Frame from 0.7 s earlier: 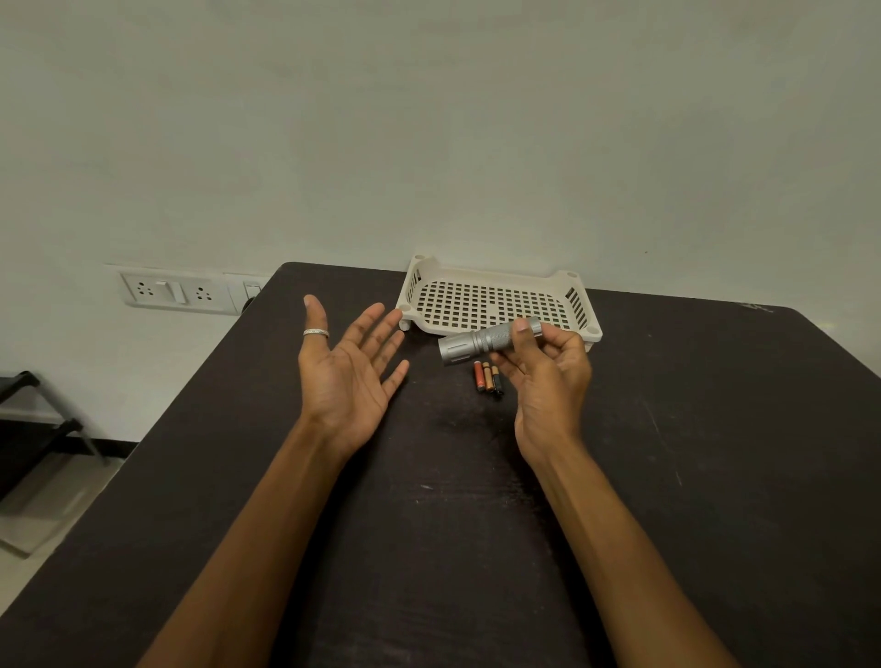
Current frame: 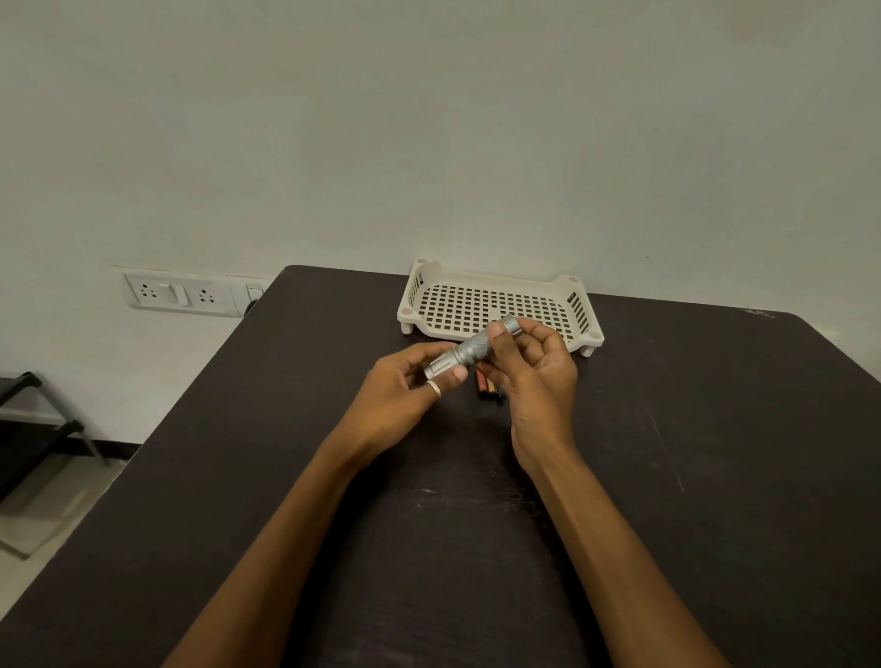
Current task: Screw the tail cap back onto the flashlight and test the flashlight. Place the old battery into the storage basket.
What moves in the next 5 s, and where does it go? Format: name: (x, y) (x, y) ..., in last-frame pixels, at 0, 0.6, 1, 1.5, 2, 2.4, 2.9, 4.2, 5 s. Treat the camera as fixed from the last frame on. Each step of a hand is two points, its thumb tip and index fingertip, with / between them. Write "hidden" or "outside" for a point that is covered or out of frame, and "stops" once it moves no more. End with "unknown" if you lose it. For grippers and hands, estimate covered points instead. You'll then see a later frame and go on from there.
silver flashlight: (472, 348) (366, 312) (325, 247) stops
bunch of small batteries: (489, 384) (489, 384) (489, 384) (489, 384) (489, 384) (485, 381) (480, 378) (494, 298) (493, 289)
left hand: (465, 376)/(466, 348) (357, 340)/(372, 331) (316, 271)/(321, 263) (323, 281)/(320, 256) (398, 345)/(386, 317) (479, 366)/(474, 363) (458, 367)/(456, 359) (476, 292)/(497, 288) (473, 286)/(476, 275)
right hand: (493, 328)/(509, 321) (349, 318)/(356, 309) (314, 251)/(326, 253) (317, 258)/(333, 257) (399, 301)/(389, 307) (502, 372)/(509, 393) (493, 380)/(497, 381) (509, 298)/(498, 297) (510, 292)/(510, 274)

